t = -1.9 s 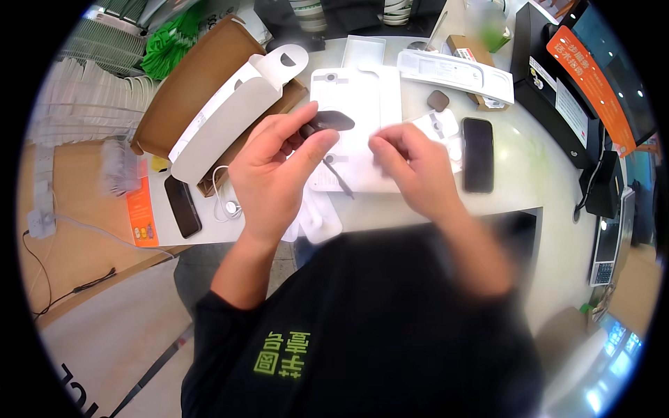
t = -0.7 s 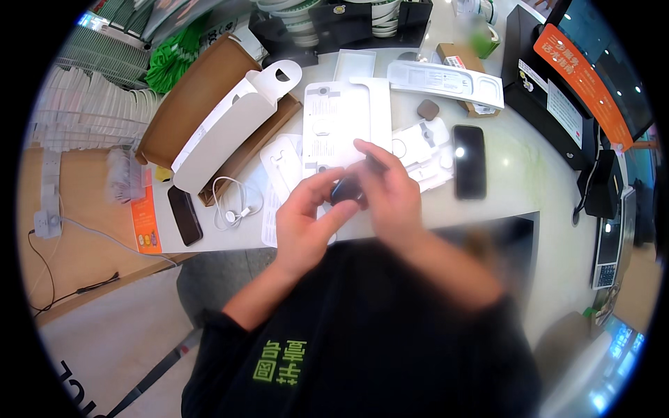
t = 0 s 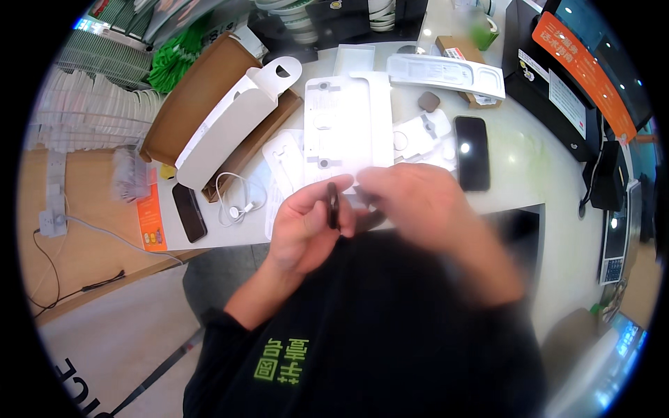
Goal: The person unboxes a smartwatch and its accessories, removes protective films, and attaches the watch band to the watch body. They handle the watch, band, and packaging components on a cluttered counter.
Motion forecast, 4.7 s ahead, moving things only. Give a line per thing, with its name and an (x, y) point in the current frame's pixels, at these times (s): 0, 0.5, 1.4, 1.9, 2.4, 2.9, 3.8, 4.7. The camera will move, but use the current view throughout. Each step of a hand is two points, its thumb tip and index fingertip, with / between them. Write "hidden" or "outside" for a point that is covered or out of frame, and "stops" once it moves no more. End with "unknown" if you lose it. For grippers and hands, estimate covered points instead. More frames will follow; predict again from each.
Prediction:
dark smartwatch with band: (334, 206) (363, 194) (361, 191) (359, 192) (358, 190) (361, 189) (359, 185) (347, 207)
left hand: (318, 203)/(347, 177) (342, 185)/(361, 176) (360, 204)/(364, 167) (359, 208)/(360, 174) (350, 200)/(356, 177) (349, 199)/(356, 181) (351, 196)/(353, 178) (337, 214)/(344, 188)
right hand: (373, 208)/(366, 183) (389, 199)/(384, 186) (393, 199)/(388, 187) (385, 193)/(382, 180) (377, 195)/(375, 183) (381, 191)/(379, 180) (374, 187)/(373, 176) (369, 210)/(355, 187)

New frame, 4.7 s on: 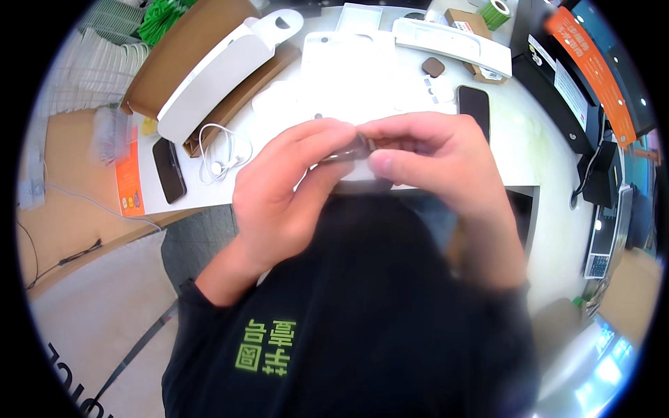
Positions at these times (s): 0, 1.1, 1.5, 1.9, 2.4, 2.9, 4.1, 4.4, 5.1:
dark smartwatch with band: (349, 153) (348, 124) (348, 110) (360, 114) (358, 108) (348, 90) (342, 78) stops
left hand: (335, 162)/(348, 130) (326, 158)/(340, 96) (348, 132)/(356, 84) (344, 123)/(360, 85) (337, 124)/(345, 85) (335, 78)/(347, 68) (333, 67)/(343, 63) stops
right hand: (376, 156)/(359, 133) (378, 129)/(368, 92) (374, 120)/(366, 94) (383, 128)/(379, 106) (381, 113)/(374, 94) (351, 115)/(360, 95) (356, 69)/(355, 72) (352, 74)/(355, 67) (335, 93)/(352, 61)

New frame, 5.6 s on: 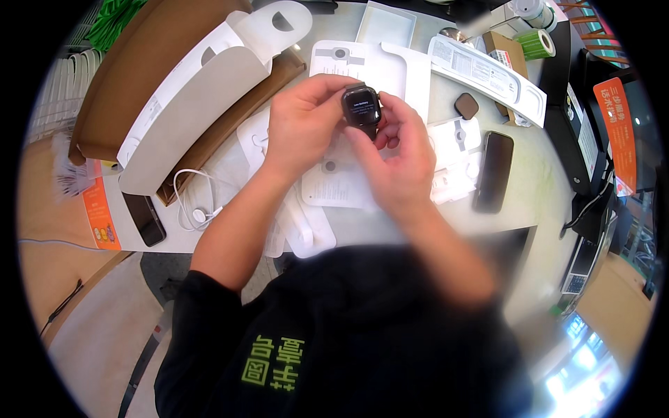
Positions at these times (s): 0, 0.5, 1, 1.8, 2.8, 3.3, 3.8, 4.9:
dark smartwatch with band: (362, 108) (363, 109) (374, 119) (369, 114) (373, 120) (371, 117) (372, 123) (373, 126)
left hand: (349, 93)/(358, 85) (351, 95)/(361, 89) (359, 108)/(373, 104) (358, 101)/(366, 95) (349, 104)/(360, 91) (346, 99)/(362, 86) (344, 99)/(364, 86) (349, 101)/(369, 90)
right hand: (350, 135)/(379, 96) (349, 138)/(382, 99) (368, 120)/(379, 106) (358, 143)/(385, 110) (359, 143)/(387, 110) (357, 140)/(386, 111) (359, 142)/(391, 112) (363, 141)/(394, 123)

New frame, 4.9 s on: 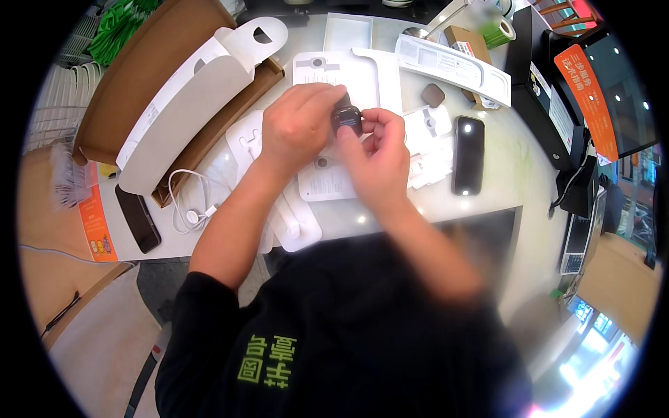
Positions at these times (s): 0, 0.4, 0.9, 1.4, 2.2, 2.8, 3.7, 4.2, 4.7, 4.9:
right hand: (339, 134)/(366, 117) (347, 121)/(370, 117) (347, 120)/(368, 119) (355, 135)/(367, 116) (340, 144)/(365, 115) (335, 142)/(364, 111) (341, 142)/(364, 115) (353, 139)/(364, 117) stops

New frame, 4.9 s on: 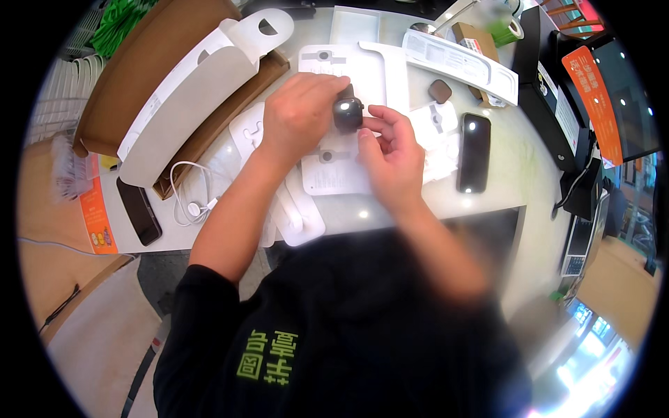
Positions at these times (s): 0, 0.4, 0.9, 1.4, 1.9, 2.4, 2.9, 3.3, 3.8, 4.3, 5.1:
dark smartwatch with band: (348, 113) (341, 109) (345, 110) (339, 95) (327, 96) (396, 131) (490, 153) (506, 149) (505, 159) (451, 148) (403, 139)
large white unfolded watch packaging: (364, 96) (364, 96) (364, 96) (364, 96) (364, 96) (364, 96) (355, 107) (344, 94) (329, 102) stops
small white two-panel instruction leaflet: (437, 142) (437, 142) (437, 142) (437, 142) (437, 142) (437, 142) (437, 142) (437, 142) (440, 145) (437, 155) (506, 181)
left hand: (327, 90)/(343, 80) (320, 88)/(335, 78) (292, 146)/(290, 134) (294, 215)/(288, 199) (284, 208)/(281, 198) (279, 216)/(275, 205) (350, 170)/(360, 152) (305, 153)/(320, 145) (411, 171)/(407, 159) (412, 171)/(401, 168) (405, 210)/(410, 192)
right hand: (361, 134)/(371, 113) (400, 160)/(411, 137) (360, 160)/(383, 126) (347, 106)/(358, 79) (331, 111)/(347, 84) (380, 141)/(415, 102) (473, 155)/(500, 133) (492, 152)/(518, 133) (492, 166)/(514, 142) (437, 160)/(460, 129) (389, 151)/(413, 121)

